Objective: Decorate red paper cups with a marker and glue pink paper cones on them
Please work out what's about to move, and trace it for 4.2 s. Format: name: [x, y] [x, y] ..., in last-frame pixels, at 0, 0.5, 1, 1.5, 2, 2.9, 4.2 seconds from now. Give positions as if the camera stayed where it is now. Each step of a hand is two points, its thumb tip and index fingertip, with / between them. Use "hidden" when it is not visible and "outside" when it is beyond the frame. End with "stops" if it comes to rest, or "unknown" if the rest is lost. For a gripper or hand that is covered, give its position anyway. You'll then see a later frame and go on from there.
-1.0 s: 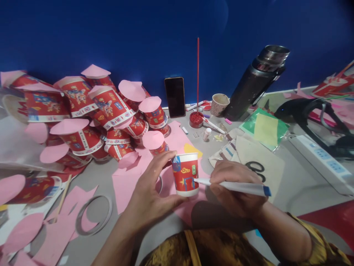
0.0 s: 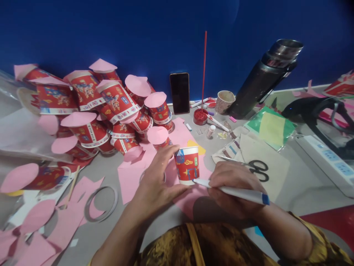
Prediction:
white marker with blue end: [232, 191] [227, 192] [232, 189] [238, 186] [230, 190] [240, 187] [237, 186]
right hand: [210, 188]/[210, 192] [206, 191]/[206, 193] [212, 187]/[211, 192] [216, 182]/[216, 189] [209, 187]/[209, 193] [216, 183]/[217, 187] [215, 183]/[215, 187]

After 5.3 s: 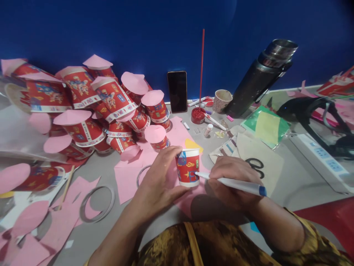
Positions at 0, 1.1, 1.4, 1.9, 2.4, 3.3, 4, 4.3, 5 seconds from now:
red printed paper cup: [188, 168] [187, 167] [188, 168] [186, 167] [186, 167] [186, 167] [191, 153] [188, 143] [178, 156]
white marker with blue end: [232, 183] [227, 184] [231, 181] [228, 185] [228, 185] [242, 176] [232, 157] [220, 165] [218, 158]
left hand: [193, 183]/[186, 149] [190, 182]/[184, 149] [191, 184]/[185, 151] [191, 183]/[183, 149] [190, 183]/[181, 149] [189, 181]/[181, 147] [179, 169]/[168, 143] [185, 160]/[174, 144] [171, 171]/[164, 136]
right hand: [210, 180]/[212, 185] [208, 181]/[209, 189] [211, 176]/[211, 184] [208, 185]/[209, 190] [209, 183]/[208, 191] [217, 171]/[214, 172] [212, 152]/[213, 148] [206, 154]/[206, 151] [208, 158]/[205, 149]

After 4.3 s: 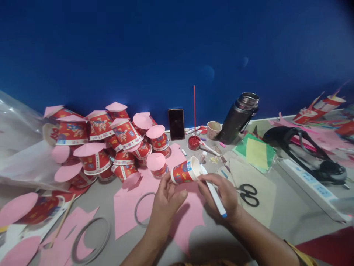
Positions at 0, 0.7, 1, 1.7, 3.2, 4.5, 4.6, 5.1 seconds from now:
red printed paper cup: [186, 171] [177, 183] [178, 186] [178, 194] [182, 197] [183, 198] stops
white marker with blue end: [213, 192] [211, 186] [209, 179] [208, 182] [209, 190] [208, 189] [207, 190] [206, 193]
left hand: [183, 188]/[174, 172] [171, 199]/[166, 165] [173, 202]/[173, 170] [180, 208]/[173, 173] [183, 205]/[181, 179] [183, 206]/[182, 179] [183, 206]/[183, 180] [183, 209]/[184, 182]
right hand: [201, 182]/[200, 180] [203, 185]/[200, 177] [195, 195]/[199, 172] [197, 193]/[196, 171] [199, 190]/[196, 191] [200, 190]/[197, 192] [198, 191]/[196, 194] [196, 193]/[194, 194]

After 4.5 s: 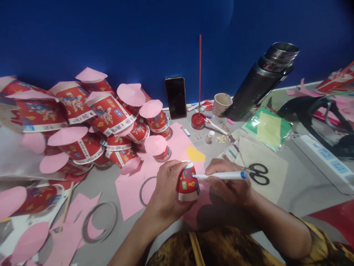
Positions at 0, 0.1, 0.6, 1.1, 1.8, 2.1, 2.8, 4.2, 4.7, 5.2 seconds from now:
red printed paper cup: [188, 183] [188, 183] [189, 184] [189, 183] [189, 183] [189, 184] [190, 186] [190, 176] [199, 176] [197, 174]
white marker with blue end: [220, 176] [219, 177] [217, 180] [224, 176] [226, 176] [228, 174] [227, 174] [241, 172] [240, 152] [218, 158]
left hand: [188, 189]/[187, 163] [189, 189]/[188, 164] [188, 191]/[189, 166] [190, 190]/[187, 164] [189, 189]/[186, 164] [188, 193]/[186, 165] [188, 195]/[187, 166] [191, 186]/[183, 157] [200, 195]/[185, 157] [202, 198]/[186, 153]
right hand: [209, 177]/[206, 180] [207, 178]/[205, 181] [206, 181]/[203, 182] [211, 177]/[209, 179] [213, 176]/[210, 180] [214, 173]/[212, 176] [215, 176]/[210, 176] [223, 171]/[223, 171] [232, 151]/[226, 144] [211, 207]/[204, 147]

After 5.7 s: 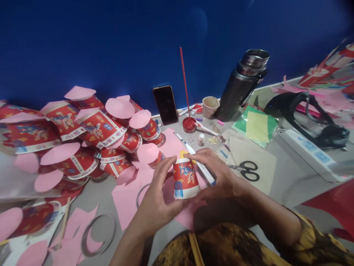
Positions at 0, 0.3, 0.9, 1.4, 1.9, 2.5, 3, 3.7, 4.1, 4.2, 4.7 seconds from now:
red printed paper cup: [186, 179] [182, 175] [176, 171] [178, 174] [181, 175] [178, 173] [180, 173] [174, 172] [175, 175] stops
white marker with blue end: [200, 164] [220, 169] [205, 163] [198, 161] stops
white marker with red-stained tip: [208, 130] [208, 130] [208, 130] [208, 130] [205, 127] [210, 128] [214, 110] [212, 166] [213, 180] [215, 182] [211, 157]
left hand: [185, 195]/[175, 157] [179, 191]/[174, 158] [171, 185]/[163, 157] [173, 186]/[165, 158] [175, 188]/[166, 160] [176, 186]/[164, 157] [176, 184]/[164, 159] [174, 188]/[163, 157] [178, 188]/[168, 159] [178, 188]/[168, 159] [173, 193]/[168, 160]
right hand: [193, 203]/[185, 155] [211, 181]/[200, 160] [206, 169]/[193, 160] [206, 151]/[204, 153] [207, 129]/[207, 130] [211, 135]/[206, 123] [209, 105]/[209, 110] [210, 165]/[205, 165] [206, 184]/[202, 184] [205, 186]/[201, 186] [206, 152]/[210, 160]

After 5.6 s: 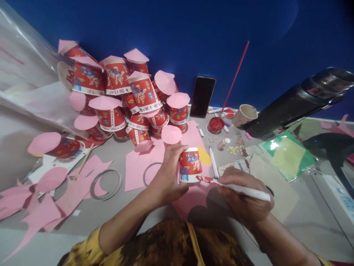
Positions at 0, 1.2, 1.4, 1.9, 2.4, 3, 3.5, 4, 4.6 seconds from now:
white marker with red-stained tip: [234, 188] [234, 188] [233, 188] [234, 189] [234, 190] [236, 189] [236, 192] [238, 191] [248, 187]
right hand: [217, 186]/[217, 185] [218, 184]/[217, 186] [218, 183]/[217, 185] [218, 187]/[218, 189] [219, 186]/[218, 188] [219, 185]/[219, 186] [220, 188]/[219, 189] [222, 187]/[221, 189] [231, 184]/[229, 183]

